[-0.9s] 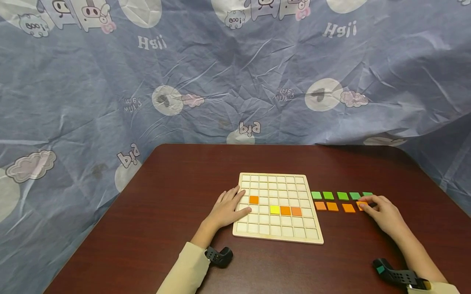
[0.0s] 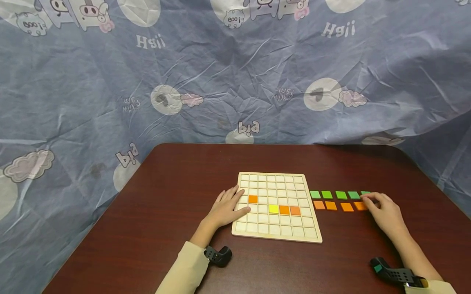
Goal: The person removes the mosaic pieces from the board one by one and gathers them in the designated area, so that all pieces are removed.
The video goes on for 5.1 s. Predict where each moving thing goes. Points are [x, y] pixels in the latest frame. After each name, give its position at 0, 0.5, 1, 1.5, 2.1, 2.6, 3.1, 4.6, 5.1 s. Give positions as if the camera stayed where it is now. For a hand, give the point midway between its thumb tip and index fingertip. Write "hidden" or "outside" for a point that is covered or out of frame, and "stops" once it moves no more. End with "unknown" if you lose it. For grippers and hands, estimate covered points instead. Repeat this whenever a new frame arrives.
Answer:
right hand: [369, 197] [362, 191] [318, 187] [272, 190] [262, 198] [265, 198] [266, 198] [261, 199] [259, 200]

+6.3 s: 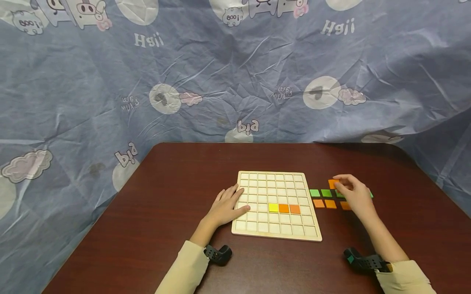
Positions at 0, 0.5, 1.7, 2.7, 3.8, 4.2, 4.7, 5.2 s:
orange square tile: [334, 184] [373, 196] [373, 203] stops
right hand: [340, 179] [376, 191] [379, 192] [305, 202] [302, 208] stops

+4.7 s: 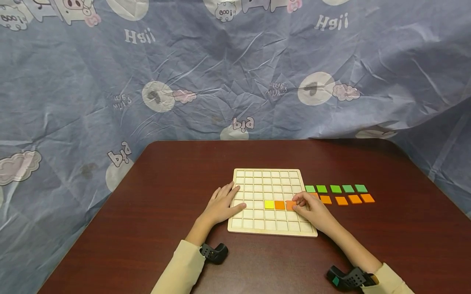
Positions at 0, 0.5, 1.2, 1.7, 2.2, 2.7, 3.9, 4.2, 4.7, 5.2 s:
light orange square tile: [291, 206] [293, 206] [310, 205] [315, 206] [318, 207] stops
right hand: [298, 205] [299, 205] [312, 202] [318, 204] [320, 204] [321, 205] [322, 202] [319, 198] [289, 202] [283, 204]

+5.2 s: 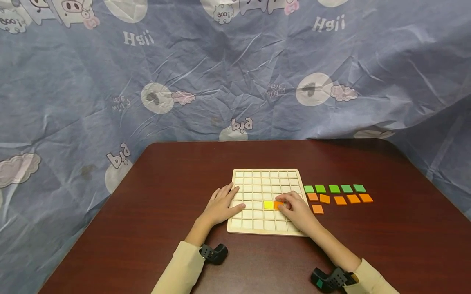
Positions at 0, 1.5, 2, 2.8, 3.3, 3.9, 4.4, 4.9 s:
orange square tile: [278, 205] [279, 205] [279, 205] [316, 200] [330, 209] stops
right hand: [282, 204] [282, 205] [281, 205] [319, 199] [333, 204] stops

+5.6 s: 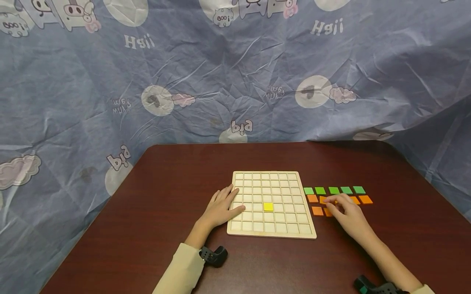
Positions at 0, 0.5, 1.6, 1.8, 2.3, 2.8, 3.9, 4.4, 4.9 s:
yellow square tile: [269, 207] [269, 207] [269, 207] [269, 207] [267, 206] [268, 206] [273, 205] [317, 198] [340, 208]
right hand: [330, 204] [303, 208] [282, 212] [282, 212] [273, 206] [273, 206] [277, 205] [319, 195] [342, 203]

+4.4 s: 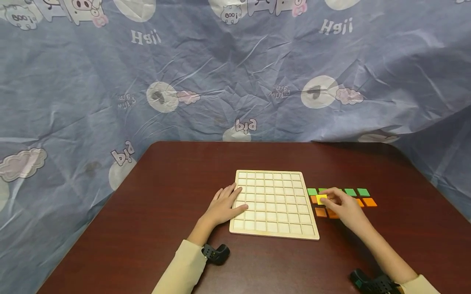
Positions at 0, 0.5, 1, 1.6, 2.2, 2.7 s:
yellow square tile: [322, 199] [344, 209] [345, 213] stops
right hand: [324, 197] [347, 205] [347, 210] stops

